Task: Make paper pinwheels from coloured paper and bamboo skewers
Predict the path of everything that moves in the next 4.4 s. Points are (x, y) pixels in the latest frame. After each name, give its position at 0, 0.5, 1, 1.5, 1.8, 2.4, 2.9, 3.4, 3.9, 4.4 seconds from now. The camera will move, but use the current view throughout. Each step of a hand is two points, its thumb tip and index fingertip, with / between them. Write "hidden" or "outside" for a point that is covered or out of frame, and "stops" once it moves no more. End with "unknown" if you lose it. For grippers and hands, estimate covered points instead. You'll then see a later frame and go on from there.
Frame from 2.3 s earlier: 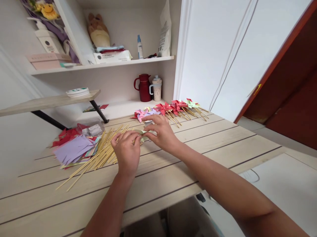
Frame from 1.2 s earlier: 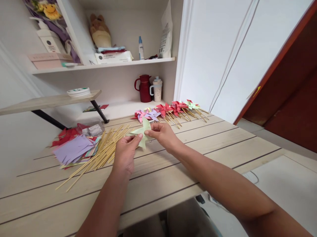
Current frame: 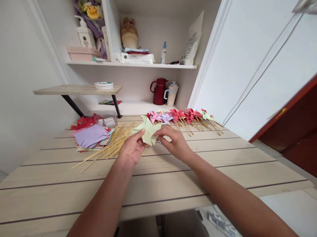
light green paper pinwheel: (148, 130) (150, 130) (150, 130) (154, 130) (155, 130) (156, 131) (157, 131) (157, 131) (151, 130) (158, 132)
left hand: (146, 131)/(145, 128) (148, 131)/(146, 129) (147, 131)/(146, 128) (154, 130)/(153, 131) (156, 131)/(154, 131) (158, 132)/(154, 132) (159, 132)/(156, 133) (159, 132)/(156, 134) (152, 128)/(150, 130) (160, 132)/(156, 136)
right hand: (160, 137)/(154, 138) (161, 138)/(151, 135) (157, 139)/(154, 138) (158, 134)/(160, 137) (158, 133)/(161, 136) (159, 132)/(164, 137) (159, 133)/(165, 138) (160, 133)/(165, 137) (162, 129)/(163, 125) (160, 135)/(156, 126)

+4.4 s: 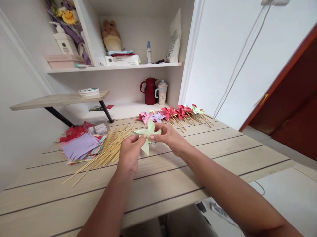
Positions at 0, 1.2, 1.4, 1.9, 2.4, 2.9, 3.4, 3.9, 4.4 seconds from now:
light green paper pinwheel: (148, 134) (152, 131) (151, 132) (152, 132) (150, 135) (150, 135) (138, 133) (145, 132) (148, 133)
left hand: (149, 134)/(147, 138) (153, 136)/(150, 135) (152, 135)/(149, 135) (147, 139)/(145, 130) (147, 138)/(149, 137) (148, 137)/(149, 137) (138, 136)/(137, 135) (145, 137)/(145, 136) (148, 137)/(147, 137)
right hand: (149, 138)/(146, 128) (153, 133)/(154, 135) (153, 134)/(154, 137) (155, 133)/(155, 134) (153, 135)/(153, 137) (152, 135)/(153, 136) (162, 120)/(161, 116) (149, 138)/(149, 128) (150, 135)/(156, 137)

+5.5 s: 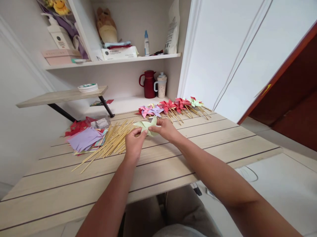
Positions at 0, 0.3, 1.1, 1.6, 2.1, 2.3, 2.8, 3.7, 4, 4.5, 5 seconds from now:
light green paper pinwheel: (147, 126) (148, 124) (147, 126) (141, 126) (135, 123) (136, 124) (134, 124) (133, 126) (134, 126) (138, 128) (138, 128)
left hand: (148, 131)/(147, 130) (150, 131)/(148, 126) (147, 130)/(146, 130) (141, 128)/(141, 128) (135, 126)/(133, 127) (135, 126)/(133, 127) (133, 126)/(130, 128) (134, 126)/(130, 128) (135, 126)/(130, 128) (140, 127)/(137, 130) (138, 127)/(135, 130)
right hand: (148, 129)/(149, 129) (150, 125)/(150, 126) (148, 128)/(149, 128) (149, 126)/(150, 128) (157, 132)/(156, 132) (156, 135)/(155, 134) (156, 136)/(153, 136) (157, 133)/(153, 134) (156, 133)/(153, 131) (153, 133)/(152, 132) (157, 140)/(157, 141)

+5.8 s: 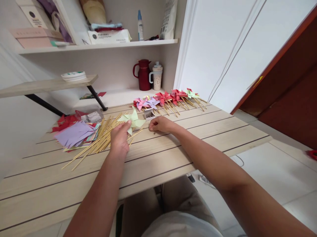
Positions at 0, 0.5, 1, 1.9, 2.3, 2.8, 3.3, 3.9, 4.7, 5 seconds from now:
light green paper pinwheel: (132, 120) (134, 121) (134, 122) (134, 122) (134, 122) (135, 122) (133, 118) (137, 115) (141, 115) (141, 115)
small metal thumbtack: (154, 134) (154, 134) (154, 134) (152, 137) (152, 136) (152, 133) (147, 115) (142, 119) (144, 119) (145, 118)
left hand: (134, 120)/(130, 122) (135, 121)/(131, 122) (135, 122)/(131, 124) (135, 122)/(132, 123) (135, 121)/(132, 123) (135, 122)/(133, 124) (131, 120)/(132, 121) (135, 119)/(136, 123) (139, 121)/(139, 123) (140, 121)/(140, 123)
right hand: (152, 131)/(151, 131) (152, 127)/(153, 128) (152, 131)/(153, 132) (152, 138)/(151, 134) (153, 137)/(152, 135) (153, 134)/(153, 134) (147, 117)/(150, 118) (141, 121)/(144, 122) (144, 121)/(147, 123) (145, 120)/(147, 122)

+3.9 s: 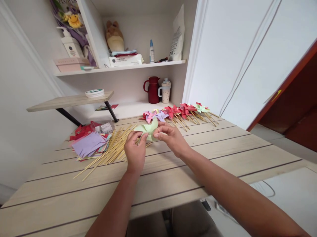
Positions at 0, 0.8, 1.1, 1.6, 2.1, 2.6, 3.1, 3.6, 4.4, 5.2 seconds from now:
light green paper pinwheel: (149, 129) (152, 129) (152, 129) (152, 130) (153, 132) (152, 134) (150, 131) (145, 134) (139, 134) (138, 134)
small metal thumbtack: (154, 134) (155, 134) (156, 133) (156, 134) (156, 133) (156, 134) hidden hidden (156, 150) (156, 150)
left hand: (146, 133)/(147, 136) (150, 135)/(150, 137) (151, 135)/(151, 137) (151, 135)/(152, 136) (152, 135)/(153, 137) (153, 136)/(153, 138) (148, 135)/(149, 137) (142, 136)/(143, 138) (136, 137)/(137, 140) (135, 137)/(135, 138)
right hand: (152, 135)/(154, 137) (155, 135)/(158, 137) (156, 135)/(158, 136) (155, 136)/(157, 137) (156, 133)/(158, 134) (156, 134)/(157, 136) (158, 132)/(158, 135) (156, 141)/(156, 142) (158, 151)/(157, 150) (156, 151)/(156, 149)

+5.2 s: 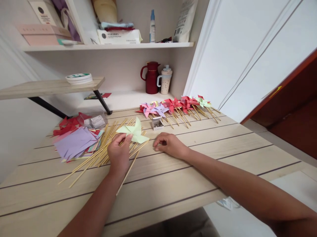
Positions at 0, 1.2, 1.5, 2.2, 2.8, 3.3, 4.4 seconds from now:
light green paper pinwheel: (134, 132) (153, 132) (156, 132) (156, 134) (157, 136) stops
small metal thumbtack: (155, 149) (168, 131) (164, 136) (161, 139) (160, 139) stops
left hand: (131, 136)/(131, 137) (151, 134)/(150, 137) (152, 136)/(151, 139) (155, 140)/(154, 142) (155, 141)/(155, 143) (157, 141)/(157, 143) (156, 141)/(155, 144)
right hand: (155, 150)/(154, 148) (170, 131)/(170, 133) (163, 136)/(164, 139) (160, 139)/(161, 141) (160, 140)/(161, 141) (160, 139)/(162, 140) (159, 139)/(160, 142)

